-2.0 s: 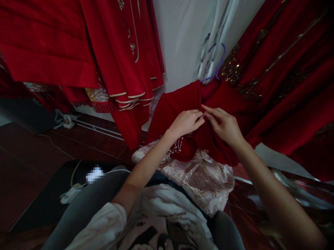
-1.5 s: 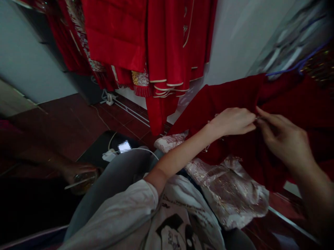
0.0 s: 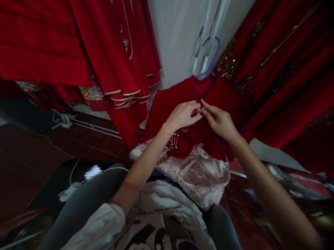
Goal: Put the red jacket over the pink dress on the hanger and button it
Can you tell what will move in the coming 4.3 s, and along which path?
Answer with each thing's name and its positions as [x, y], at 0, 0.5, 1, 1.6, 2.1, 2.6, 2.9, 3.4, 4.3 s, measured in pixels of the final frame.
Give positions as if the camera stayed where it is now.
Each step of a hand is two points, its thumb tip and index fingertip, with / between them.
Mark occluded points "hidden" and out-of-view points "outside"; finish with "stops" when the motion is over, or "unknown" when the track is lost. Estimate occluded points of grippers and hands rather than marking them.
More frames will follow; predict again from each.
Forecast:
red jacket: [198, 122] [197, 122] [197, 122] [196, 122] [197, 122] [194, 119] [190, 118] [190, 117] [189, 115]
left hand: [199, 114]/[198, 116] [198, 112]/[198, 114] [201, 112]/[199, 113] [199, 109]/[202, 108] [202, 110]/[203, 110] [188, 123]/[187, 115] [177, 121]/[172, 118] [177, 120]/[174, 115] [175, 117]/[177, 116]
right hand: [203, 112]/[201, 99] [202, 112]/[200, 99] [201, 112]/[200, 101] [202, 105]/[204, 92] [212, 129]/[224, 110] [201, 144]/[200, 133] [184, 134]/[188, 124] [196, 130]/[194, 121] [180, 118]/[184, 108]

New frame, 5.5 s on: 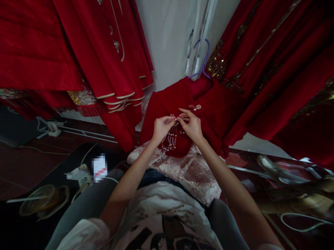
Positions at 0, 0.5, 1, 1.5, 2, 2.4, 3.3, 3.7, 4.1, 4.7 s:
left hand: [176, 120]/[175, 118] [182, 143]/[185, 133] [181, 134]/[181, 134] [184, 139]/[182, 137] [186, 139]/[184, 136] [172, 129]/[173, 128] [186, 138]/[186, 137] [181, 130]/[183, 124] [176, 121]/[178, 119] [184, 120]/[182, 119]
right hand: [179, 117]/[179, 108] [193, 139]/[192, 136] [195, 137]/[198, 136] [186, 135]/[187, 134] [188, 135]/[188, 133] [203, 129]/[203, 127] [189, 141]/[190, 136] [193, 141]/[193, 139] [200, 140]/[201, 139] [202, 141]/[203, 139]

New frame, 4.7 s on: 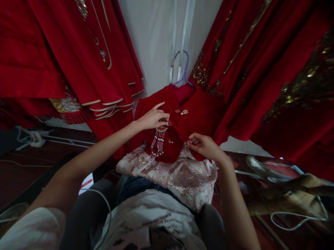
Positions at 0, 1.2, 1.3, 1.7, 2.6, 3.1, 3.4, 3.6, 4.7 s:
red jacket: [176, 122] [180, 125] [180, 125] [180, 125] [178, 125] [178, 125] [181, 126] [180, 126] [179, 96]
left hand: [169, 125]/[168, 124] [182, 112]/[182, 111] [182, 112]/[182, 110] [183, 113]/[183, 113] [183, 112]/[182, 112] [185, 113]/[183, 112] [184, 114]/[180, 112] [175, 117]/[170, 116] [156, 106]/[147, 105]
right hand: [188, 146]/[188, 144] [200, 153]/[199, 149] [199, 153]/[197, 148] [197, 152]/[196, 149] [197, 153]/[196, 149] [199, 153]/[198, 149] [198, 141]/[197, 135] [188, 125]/[187, 116] [213, 97]/[216, 102]

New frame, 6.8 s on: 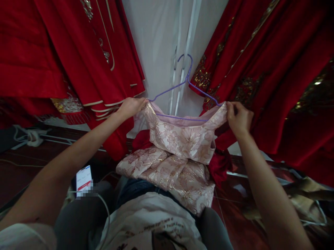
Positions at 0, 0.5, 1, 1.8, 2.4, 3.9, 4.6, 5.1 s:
red jacket: [219, 163] [219, 163] [219, 163] [219, 163] [219, 163] [219, 163] [137, 139] [141, 108]
left hand: [147, 103]/[144, 102] [144, 127]/[141, 129] [173, 125]/[170, 125] [171, 126]/[169, 126] [165, 130]/[164, 127] [147, 92]/[149, 101] [150, 113]/[150, 115] [151, 70]/[154, 78]
right hand: [229, 104]/[227, 104] [228, 129]/[224, 132] [226, 127]/[223, 131] [229, 112]/[228, 114] [206, 108]/[206, 108] [218, 102]/[219, 108] [218, 101]/[218, 106] [217, 101]/[217, 102]

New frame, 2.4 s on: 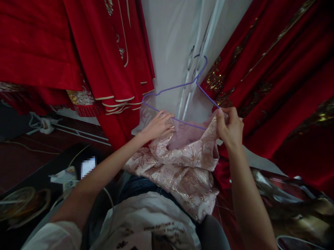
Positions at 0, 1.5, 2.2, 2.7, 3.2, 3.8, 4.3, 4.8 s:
red jacket: [223, 172] [223, 172] [145, 138] [159, 106] [163, 125] [162, 120] [158, 120] [164, 110]
purple hanger: [197, 81] [204, 82] [204, 82] [202, 82] stops
left hand: [173, 130]/[172, 127] [159, 90]/[159, 100] [158, 112]/[158, 114] [166, 69]/[168, 77] [168, 122]/[165, 124] [171, 104]/[170, 109] [166, 113]/[174, 109] [167, 109]/[171, 114]
right hand: [219, 112]/[219, 112] [232, 107]/[233, 112] [232, 106]/[232, 111] [232, 105]/[231, 107] [224, 100]/[227, 109] [188, 115]/[188, 120] [187, 112]/[184, 121] [197, 106]/[199, 100]

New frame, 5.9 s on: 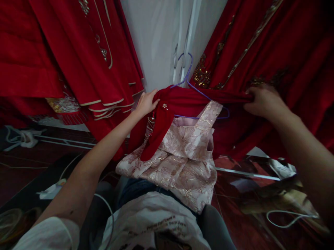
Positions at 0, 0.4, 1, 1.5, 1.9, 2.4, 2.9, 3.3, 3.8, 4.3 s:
red jacket: [177, 103] [179, 117] [179, 122] [179, 126] [180, 129] stops
left hand: [160, 100]/[159, 95] [169, 106]/[161, 98] [173, 97]/[163, 91] [163, 120]/[160, 107] [172, 122]/[170, 123] [177, 121]/[179, 121] [180, 121]/[178, 124] [180, 123]/[178, 127] [180, 122]/[178, 126] [177, 121]/[182, 123]
right hand: [239, 104]/[246, 98] [192, 120]/[200, 121] [189, 115]/[197, 107] [186, 121]/[191, 113] [184, 120]/[184, 116] [182, 120]/[180, 115] [184, 118]/[180, 112] [182, 121]/[180, 112] [182, 121]/[179, 113] [176, 132]/[185, 109]

